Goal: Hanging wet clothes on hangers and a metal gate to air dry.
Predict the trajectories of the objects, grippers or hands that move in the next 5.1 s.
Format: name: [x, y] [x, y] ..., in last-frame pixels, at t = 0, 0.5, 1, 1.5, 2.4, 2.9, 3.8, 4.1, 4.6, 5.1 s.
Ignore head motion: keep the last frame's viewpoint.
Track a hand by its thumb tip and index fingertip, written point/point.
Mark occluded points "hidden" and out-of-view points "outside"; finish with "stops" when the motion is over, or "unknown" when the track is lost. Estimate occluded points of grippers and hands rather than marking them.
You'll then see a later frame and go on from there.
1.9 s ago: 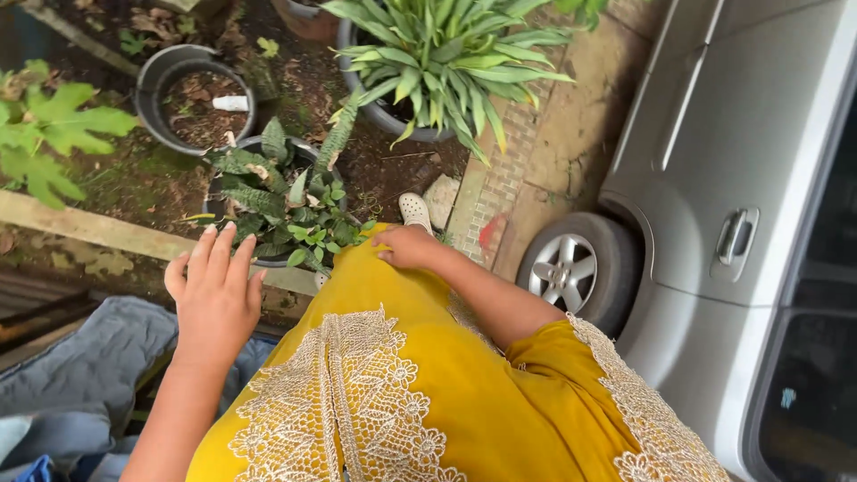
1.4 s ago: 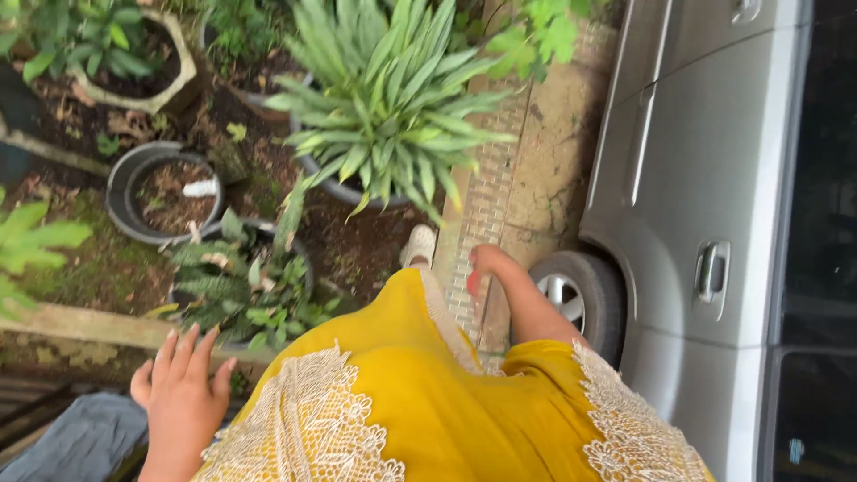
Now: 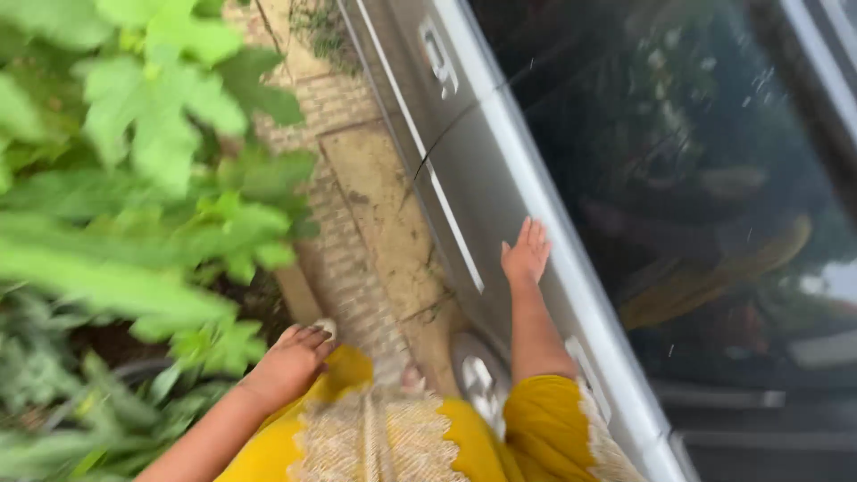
left hand: [321, 373]/[338, 346] [375, 225]/[380, 206] [386, 132]/[385, 116] [276, 3]/outside outside outside outside outside outside outside
right hand: [504, 249]/[529, 224] [524, 227]/[536, 209] [450, 188]/[452, 173] [333, 74]/[332, 58] outside outside outside outside outside outside

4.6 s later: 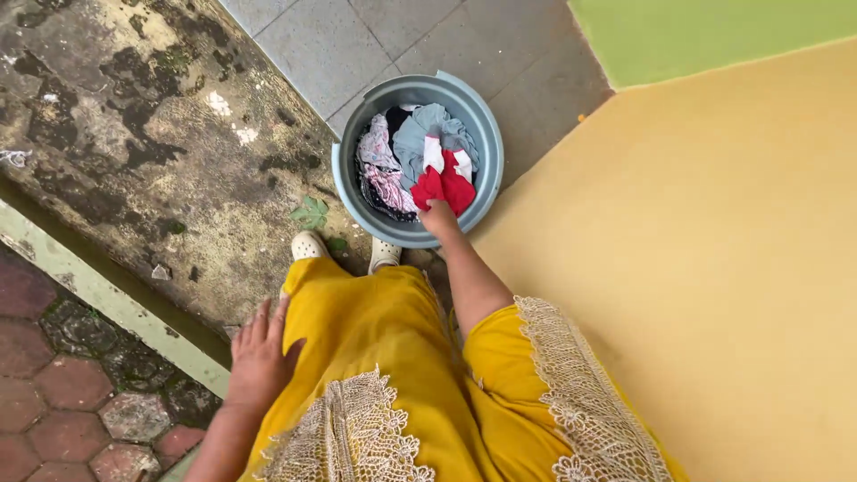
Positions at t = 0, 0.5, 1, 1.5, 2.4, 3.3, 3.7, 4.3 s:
gray-blue ribbed long-sleeve shirt: [423, 134] [427, 132] [432, 146] [372, 198] [212, 221] outside outside hidden
left hand: [302, 339]/[280, 295] [330, 303]/[316, 277] [323, 291]/[304, 266] [336, 270]/[310, 231] [177, 386]/[180, 330] outside unknown
right hand: [417, 211]/[426, 199] [399, 187]/[408, 170] [402, 182]/[413, 178] [414, 237]/[426, 228] [201, 224]/[128, 119] unknown

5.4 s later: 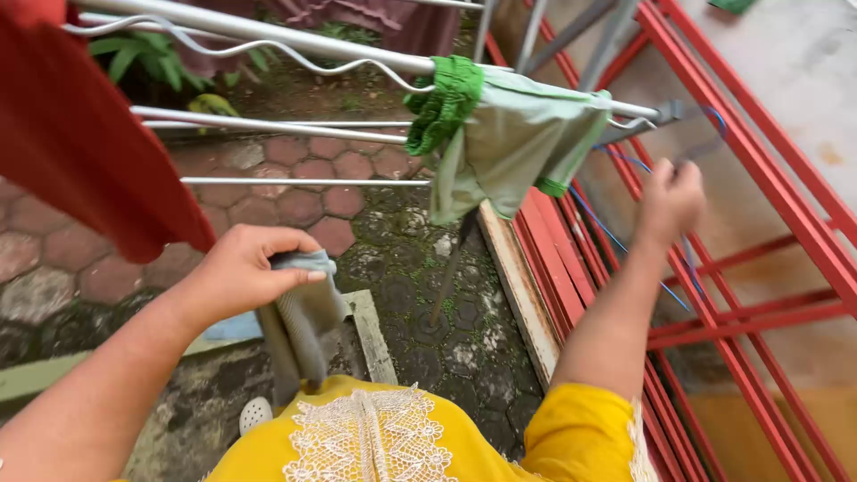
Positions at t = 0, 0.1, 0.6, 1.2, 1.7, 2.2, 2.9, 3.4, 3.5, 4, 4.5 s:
gray-blue ribbed long-sleeve shirt: [297, 315] [296, 309] [152, 379] outside hidden outside hidden outside outside outside outside
blue wire hanger: [656, 201] [647, 241] [355, 264] outside outside outside outside outside outside outside outside
left hand: [314, 279]/[317, 261] [296, 265]/[297, 248] [105, 334]/[121, 308] outside unknown
right hand: [660, 164]/[665, 176] [656, 209]/[658, 223] [395, 258]/[390, 279] outside outside outside unknown

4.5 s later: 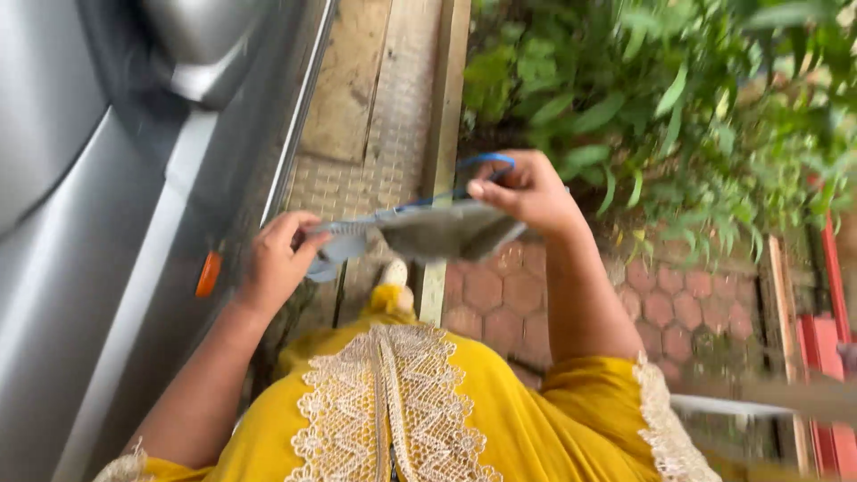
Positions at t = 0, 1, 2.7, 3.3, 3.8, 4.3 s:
gray-blue ribbed long-sleeve shirt: [422, 233] outside outside hidden hidden outside
blue wire hanger: [462, 187] outside outside hidden hidden hidden
left hand: [325, 235]/[315, 220] outside outside outside outside outside
right hand: [470, 186]/[479, 190] outside outside unknown

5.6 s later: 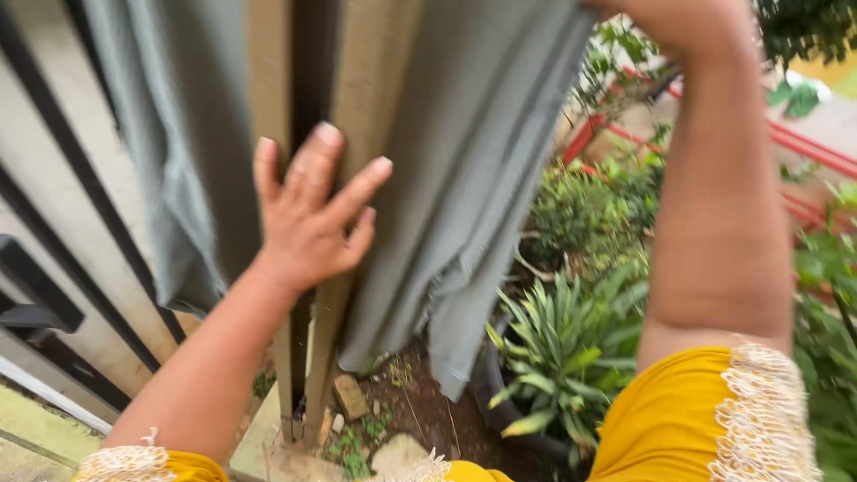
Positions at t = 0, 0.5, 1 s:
left hand: [367, 208]/[381, 163] [448, 361]/[453, 322] outside
right hand: [588, 32]/[602, 36] outside outside

